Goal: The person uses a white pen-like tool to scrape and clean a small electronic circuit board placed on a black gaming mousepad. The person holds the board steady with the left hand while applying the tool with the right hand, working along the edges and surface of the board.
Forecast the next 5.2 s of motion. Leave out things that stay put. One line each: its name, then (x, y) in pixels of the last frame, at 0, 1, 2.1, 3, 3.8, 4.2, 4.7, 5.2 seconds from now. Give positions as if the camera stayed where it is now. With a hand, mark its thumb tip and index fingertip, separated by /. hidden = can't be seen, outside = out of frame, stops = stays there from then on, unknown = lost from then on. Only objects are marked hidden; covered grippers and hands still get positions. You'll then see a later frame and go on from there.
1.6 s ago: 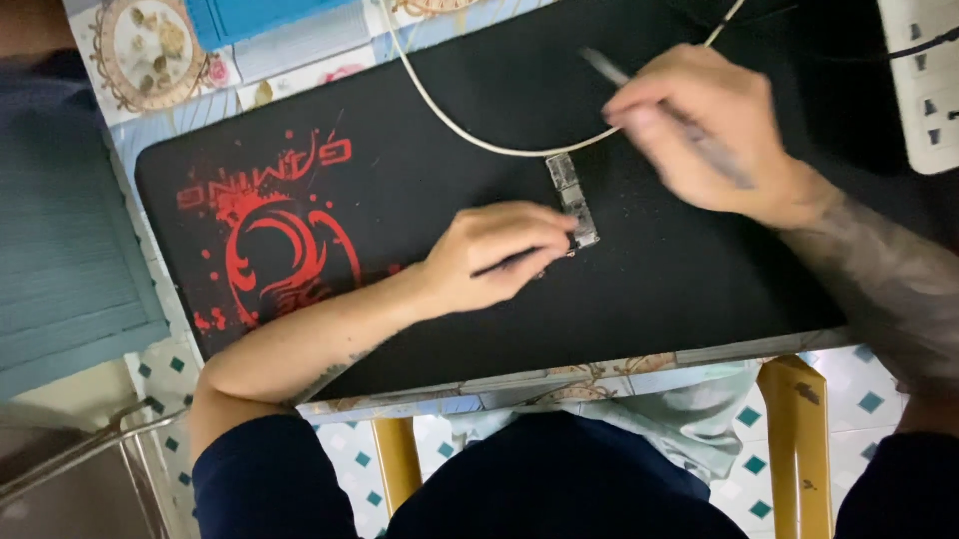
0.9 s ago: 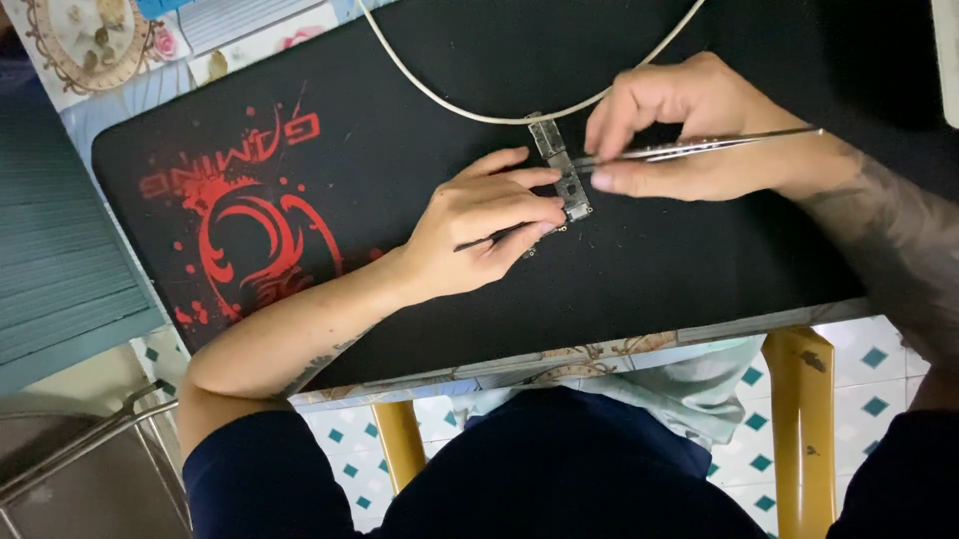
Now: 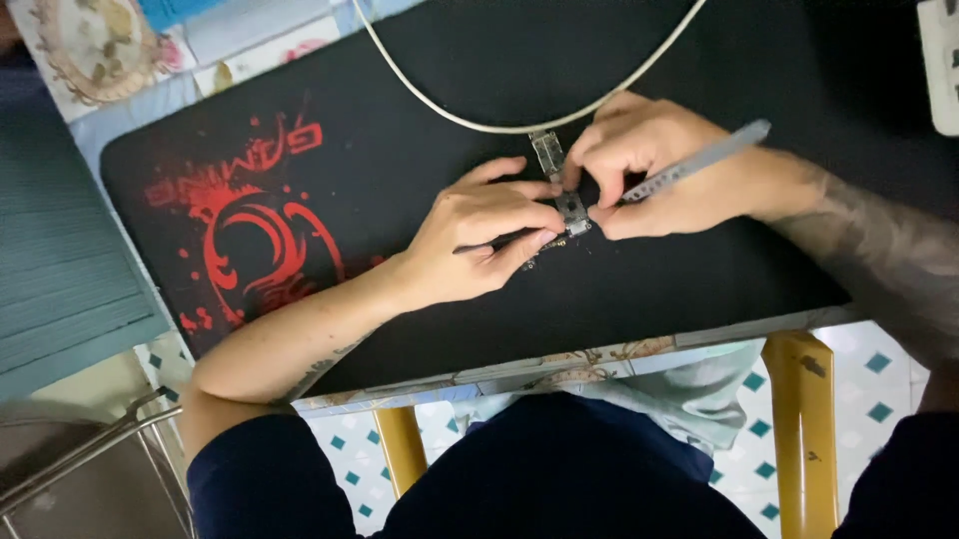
silver scraping tool with perforated handle: (677, 171) (694, 179) (684, 196) (674, 204) (679, 199) (672, 208) (677, 204) (667, 216)
right hand: (587, 222)/(634, 206) (588, 203)/(609, 195) (584, 218)/(629, 213) (584, 207)/(623, 211) (579, 200)/(617, 211) stops

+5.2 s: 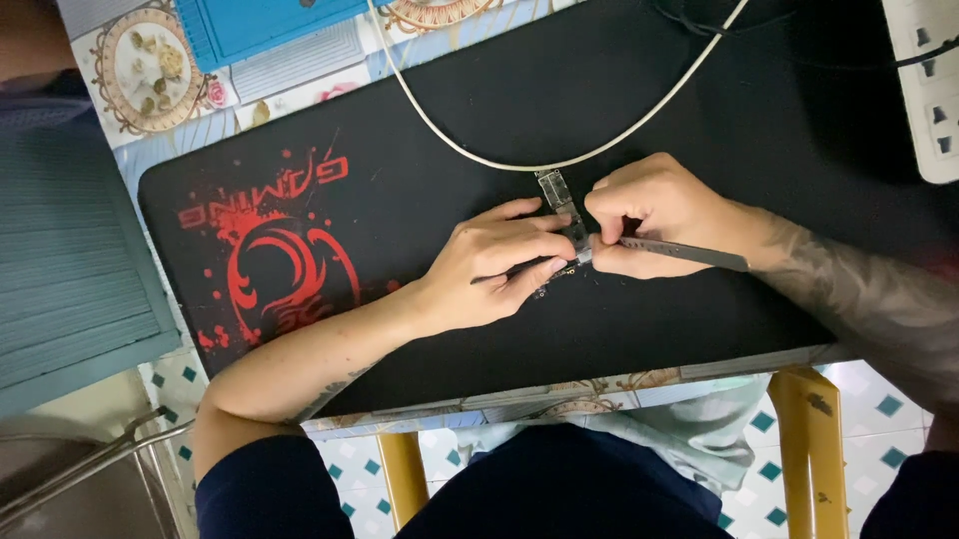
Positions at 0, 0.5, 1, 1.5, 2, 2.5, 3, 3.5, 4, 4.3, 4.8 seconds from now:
silver scraping tool with perforated handle: (668, 250) (676, 247) (666, 252) (673, 248) (673, 250) (675, 248) (673, 254) (678, 252) (673, 254) (681, 247) (688, 227)

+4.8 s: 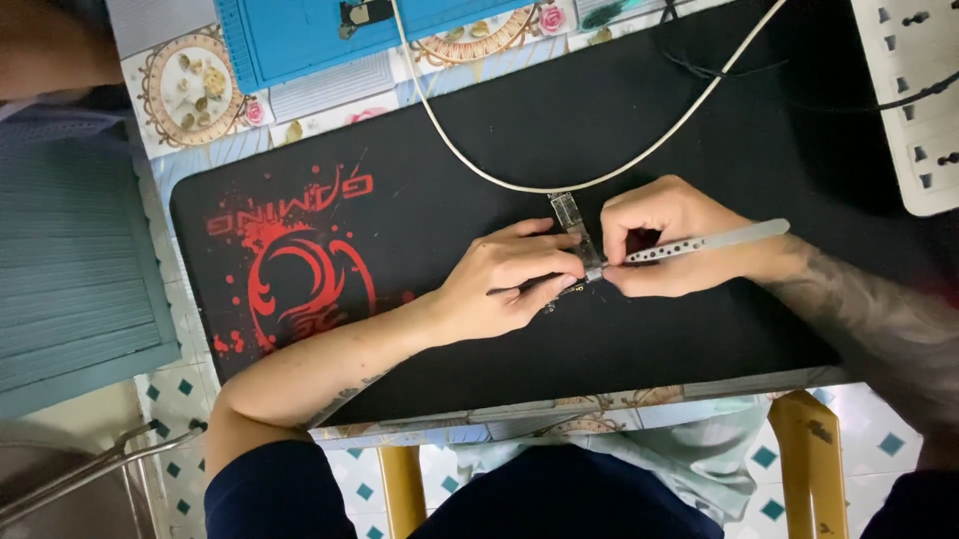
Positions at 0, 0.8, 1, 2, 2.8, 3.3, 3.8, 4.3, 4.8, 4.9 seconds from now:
silver scraping tool with perforated handle: (694, 246) (699, 199) (703, 191) (704, 212) (685, 245) (688, 246) (685, 251) (687, 249) (679, 255) (681, 255)
right hand: (607, 263)/(624, 271) (620, 222)/(654, 218) (623, 207)/(609, 198) (615, 224)/(625, 232) (600, 250)/(619, 258) stops

